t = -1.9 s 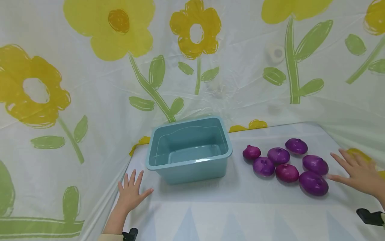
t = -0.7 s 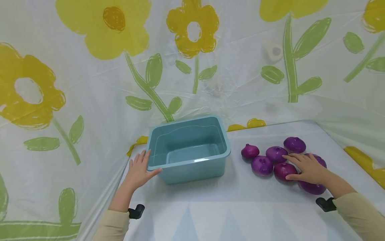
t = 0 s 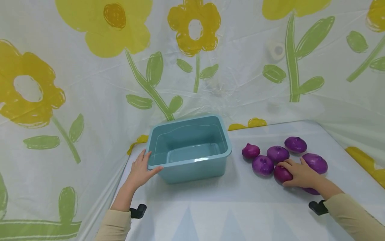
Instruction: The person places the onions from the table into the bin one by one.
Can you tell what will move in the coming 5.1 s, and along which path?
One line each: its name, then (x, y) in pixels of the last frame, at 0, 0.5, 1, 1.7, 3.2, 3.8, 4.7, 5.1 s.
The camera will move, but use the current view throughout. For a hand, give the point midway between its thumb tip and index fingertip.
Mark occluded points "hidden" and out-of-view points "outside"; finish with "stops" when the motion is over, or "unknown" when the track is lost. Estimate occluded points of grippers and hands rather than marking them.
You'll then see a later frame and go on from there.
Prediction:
magenta onion: (284, 174) (284, 159) (266, 134) (224, 125) (205, 153) stops
right hand: (280, 176) (280, 161) (263, 136) (221, 126) (195, 133) (219, 130) (262, 153) (261, 163)

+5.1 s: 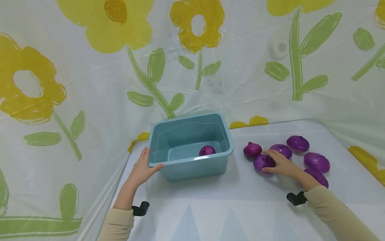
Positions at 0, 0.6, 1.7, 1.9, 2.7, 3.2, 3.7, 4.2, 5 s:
purple onion: (263, 164) (263, 166) (263, 143) (258, 137) (237, 121) (222, 119) (209, 123) (202, 128) hidden
right hand: (263, 162) (261, 166) (261, 142) (257, 136) (236, 119) (221, 118) (206, 123) (199, 127) (202, 126)

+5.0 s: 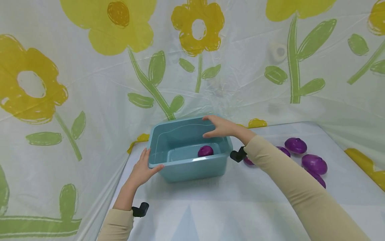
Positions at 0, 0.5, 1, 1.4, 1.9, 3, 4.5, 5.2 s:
small magenta onion: (249, 161) (249, 161) (249, 161) (249, 161) (249, 161) (253, 154) (236, 116) (215, 115)
right hand: (202, 127) (219, 125) (236, 133) (245, 142) (251, 149) (252, 152) (236, 115) (213, 114)

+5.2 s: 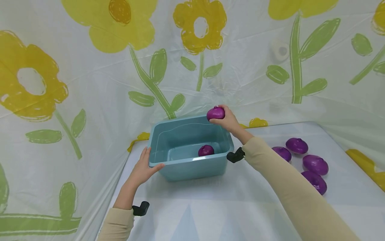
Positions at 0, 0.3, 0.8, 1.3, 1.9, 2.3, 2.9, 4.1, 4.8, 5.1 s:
small magenta onion: (216, 114) (209, 116) (206, 143) hidden hidden hidden hidden hidden hidden hidden
large dark purple onion: (315, 182) (315, 182) (315, 182) (315, 182) (315, 182) (315, 182) (315, 182) (305, 174) (296, 154) (291, 147)
right hand: (214, 114) (206, 115) (203, 115) (218, 112) (260, 119) (290, 131) (304, 165) (302, 169) (293, 148) (286, 140)

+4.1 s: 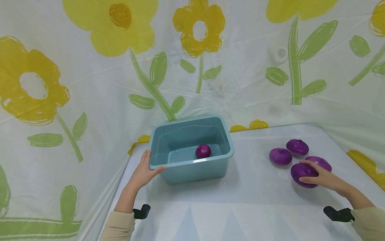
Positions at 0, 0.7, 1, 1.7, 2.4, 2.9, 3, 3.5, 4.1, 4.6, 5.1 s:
large dark purple onion: (304, 175) (296, 155) (290, 148) (262, 132) (235, 123) (219, 125) (217, 126) (210, 129) (214, 147) stops
right hand: (302, 170) (292, 149) (286, 142) (256, 126) (230, 118) (214, 121) (212, 122) (205, 125) (203, 127) (218, 122) (251, 122)

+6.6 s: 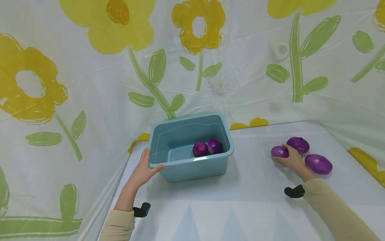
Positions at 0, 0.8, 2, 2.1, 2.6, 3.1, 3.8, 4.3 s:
purple onion: (280, 153) (279, 145) (257, 118) (253, 116) (233, 111) (217, 113) (209, 118) (213, 140)
right hand: (279, 153) (279, 145) (256, 115) (253, 114) (232, 110) (216, 112) (206, 118) (207, 117)

